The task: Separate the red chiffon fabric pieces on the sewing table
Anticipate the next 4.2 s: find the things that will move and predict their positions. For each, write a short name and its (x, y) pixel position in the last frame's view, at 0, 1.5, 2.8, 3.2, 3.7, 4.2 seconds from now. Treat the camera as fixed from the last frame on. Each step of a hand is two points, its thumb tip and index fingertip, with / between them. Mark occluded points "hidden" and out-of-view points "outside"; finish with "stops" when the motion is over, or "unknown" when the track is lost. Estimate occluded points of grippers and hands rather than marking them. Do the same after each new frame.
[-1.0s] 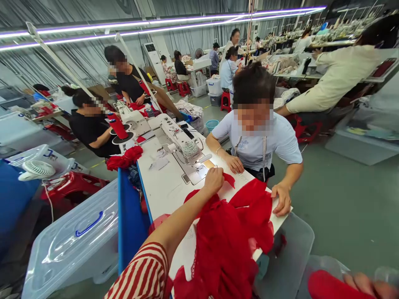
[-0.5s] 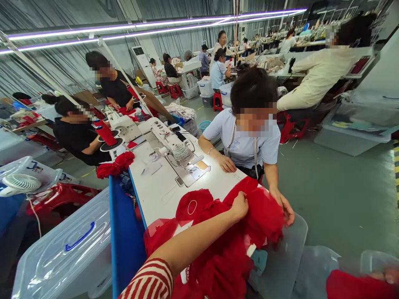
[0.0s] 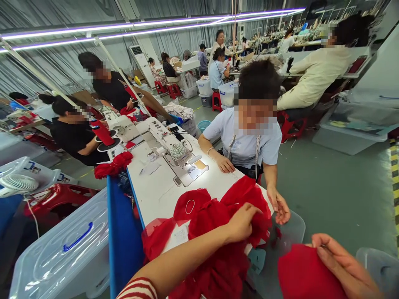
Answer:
large bundle of red chiffon pieces: (217, 253) (208, 255) (193, 289) (204, 273) (207, 273) (204, 271)
left hand: (249, 227)/(262, 217) (186, 233)/(189, 236) (180, 277)/(189, 277) outside/(187, 284) (171, 295)/(194, 270) outside/(189, 275)

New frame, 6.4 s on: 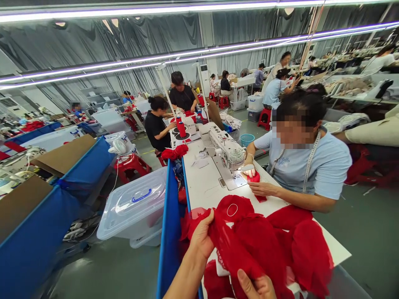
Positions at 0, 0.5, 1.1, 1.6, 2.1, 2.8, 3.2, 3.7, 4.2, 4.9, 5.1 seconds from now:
large bundle of red chiffon pieces: (246, 249) (266, 264) (262, 256) (262, 256) (261, 260) (261, 257) (257, 260) (266, 265) (282, 293) (262, 270) (260, 268)
left hand: (218, 213)/(218, 211) outside outside (259, 278)/(263, 272) (240, 244)/(241, 235) (249, 249)/(240, 250) (243, 257)/(240, 258) (238, 251)/(237, 251) outside/(275, 264) (247, 264)/(254, 245) (240, 243)/(249, 241)

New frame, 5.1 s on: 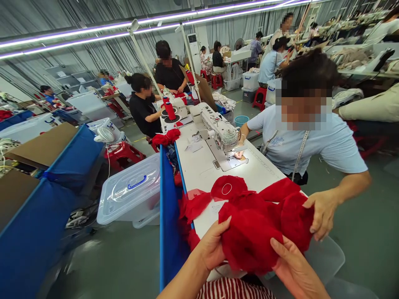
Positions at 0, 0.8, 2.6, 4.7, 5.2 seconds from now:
large bundle of red chiffon pieces: (251, 237) (249, 234) (250, 226) (250, 231) (254, 231)
small stack of red chiffon pieces: (297, 219) (297, 219) (297, 219) (312, 223) (265, 224)
left hand: (232, 218)/(240, 215) (229, 208)/(227, 211) (242, 193)/(254, 191) (222, 213)/(227, 213) (235, 215)/(234, 212)
right hand: (273, 235)/(266, 228) (276, 230)/(277, 230) (256, 257)/(244, 238) (312, 216)/(317, 213) (256, 220)/(262, 214)

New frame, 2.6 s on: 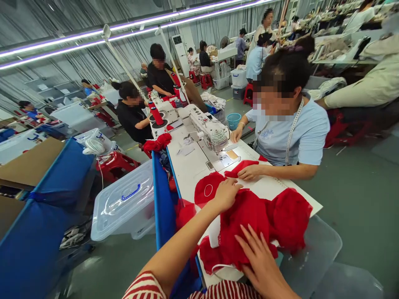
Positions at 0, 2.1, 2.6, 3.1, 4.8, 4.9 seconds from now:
large bundle of red chiffon pieces: (244, 226) (244, 231) (248, 230) (252, 228) (199, 226) (197, 225)
small stack of red chiffon pieces: (291, 218) (301, 218) (258, 222) hidden hidden hidden
left hand: (234, 193)/(246, 190) (216, 216)/(222, 214) (229, 217)/(229, 214) (278, 271)/(277, 259) (194, 225)/(199, 231) (193, 225)/(197, 231)
right hand: (251, 258)/(238, 240) (301, 211)/(307, 207) (250, 219)/(257, 213) (247, 220)/(256, 219) (258, 209)/(262, 206) (253, 213)/(258, 206)

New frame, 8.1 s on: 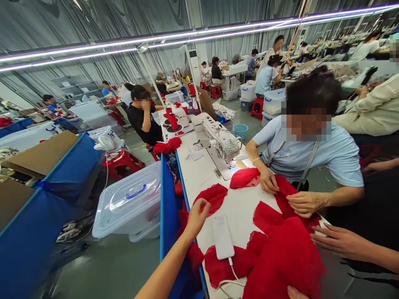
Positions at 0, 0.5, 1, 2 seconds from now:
large bundle of red chiffon pieces: (288, 262) (292, 267) (280, 277) (295, 262)
white rubber band: (223, 226) (252, 267) (260, 251) hidden
left hand: (211, 205)/(211, 210) (256, 250)/(249, 257) (269, 294)/(274, 244) (271, 276)/(265, 242)
right hand: (328, 244)/(319, 238) (321, 229)/(317, 225) (303, 263)/(297, 249) (322, 251)/(315, 239)

